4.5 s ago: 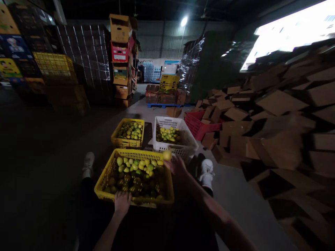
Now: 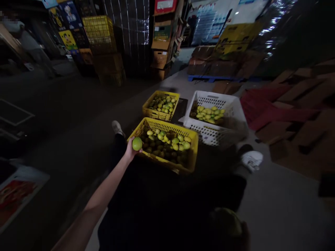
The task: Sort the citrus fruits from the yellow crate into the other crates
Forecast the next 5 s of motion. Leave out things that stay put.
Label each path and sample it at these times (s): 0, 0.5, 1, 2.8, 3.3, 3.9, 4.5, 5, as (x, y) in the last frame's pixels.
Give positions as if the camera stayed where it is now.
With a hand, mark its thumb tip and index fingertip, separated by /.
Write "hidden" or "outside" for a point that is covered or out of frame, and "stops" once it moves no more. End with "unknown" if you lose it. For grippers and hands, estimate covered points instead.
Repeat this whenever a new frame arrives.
green citrus fruit: (137, 144) (142, 149) (151, 138) (159, 131) (158, 132) (157, 132) (156, 131) (178, 120)
yellow-green citrus fruit: (226, 223) (209, 192) (192, 161) (161, 124) (159, 125) (158, 125) (155, 124) (159, 114)
left hand: (135, 136)/(141, 140) (140, 141)/(149, 145) (150, 131)/(157, 135) (159, 122)/(162, 123) (156, 123)/(162, 124) (155, 122)/(160, 124) (153, 120)/(156, 123) (164, 119)/(156, 110)

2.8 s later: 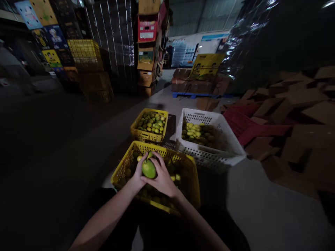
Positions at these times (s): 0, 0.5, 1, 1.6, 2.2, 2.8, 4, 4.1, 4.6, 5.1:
green citrus fruit: (149, 169) (148, 168) (147, 168) (144, 169) (171, 154) (171, 154) (168, 156) (169, 155) (172, 160) hidden
yellow-green citrus fruit: (151, 157) (148, 157) (146, 158) (143, 157) (147, 147) (152, 148) (149, 148) (150, 149) (149, 153) (152, 155)
left hand: (148, 154)/(151, 155) (145, 154)/(151, 157) (144, 154)/(150, 157) (140, 153)/(145, 156) (153, 154)/(143, 141) (156, 155)/(150, 144) (144, 145)/(150, 142) (145, 145)/(151, 142) (148, 148)/(153, 146) (147, 148)/(155, 148)

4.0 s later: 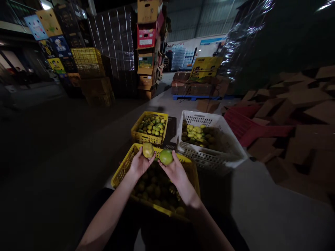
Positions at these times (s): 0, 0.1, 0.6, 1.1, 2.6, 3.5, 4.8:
green citrus fruit: (166, 157) (166, 156) (170, 161) hidden (172, 160) (170, 161) (154, 124)
yellow-green citrus fruit: (148, 150) (149, 151) (148, 155) (151, 157) (147, 156) (148, 156) (135, 157)
left hand: (142, 147)/(148, 144) (143, 147)/(149, 144) (146, 150)/(151, 148) (146, 150)/(153, 150) (143, 148)/(147, 143) (142, 149)/(147, 142) (132, 153)/(135, 147)

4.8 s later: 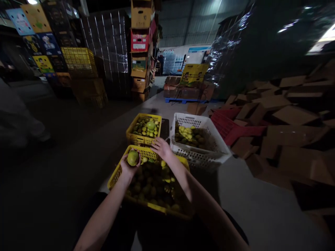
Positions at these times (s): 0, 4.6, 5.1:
left hand: (130, 154)/(132, 148) (148, 149)/(153, 155) (150, 151)/(147, 147)
right hand: (157, 138)/(154, 137) (183, 159)/(182, 158) (172, 160)/(179, 152)

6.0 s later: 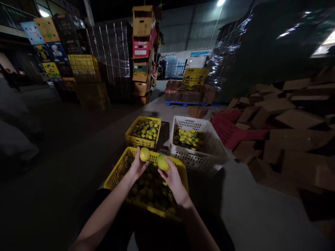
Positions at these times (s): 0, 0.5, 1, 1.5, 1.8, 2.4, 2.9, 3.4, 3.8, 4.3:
yellow citrus fruit with green tinge: (144, 154) (145, 152) (147, 151) (147, 151) (144, 153) (144, 162) (144, 169) (161, 159) (159, 157) (161, 159)
mottled green and yellow citrus fruit: (163, 162) (161, 158) (161, 156) (165, 156) (164, 157) (161, 157) (149, 156) (144, 152) (145, 151) (140, 153)
left hand: (140, 146)/(147, 151) (144, 150)/(148, 152) (148, 153)/(148, 152) (143, 149)/(148, 151) (141, 147)/(147, 151) (143, 154)/(146, 151) (145, 155)/(147, 154) (149, 159)/(142, 146) (143, 150)/(143, 146) (136, 146)/(144, 151)
right hand: (166, 160)/(165, 158) (161, 158)/(163, 152) (162, 159)/(164, 150) (170, 155)/(167, 154) (170, 154)/(166, 153) (161, 156)/(163, 150) (140, 175)/(144, 161) (156, 161)/(165, 152) (156, 161)/(161, 153) (164, 156)/(161, 155)

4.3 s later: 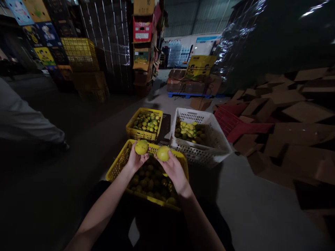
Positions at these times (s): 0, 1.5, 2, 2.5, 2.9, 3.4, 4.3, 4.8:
yellow citrus fruit with green tinge: (164, 153) (164, 151) (169, 156) (170, 157) (170, 157) (166, 155) (155, 168) (149, 125)
mottled green and yellow citrus fruit: (141, 147) (148, 146) (144, 149) (143, 152) (149, 152) (147, 152) (126, 150) (113, 149)
left hand: (138, 140)/(146, 144) (141, 144)/(146, 143) (141, 141)/(148, 145) (141, 146)/(145, 143) (145, 146)/(148, 141) (143, 145)/(147, 139) (123, 146)/(125, 139) (109, 148)/(110, 140)
right hand: (168, 150)/(165, 149) (169, 151)/(167, 149) (174, 146)/(168, 150) unknown

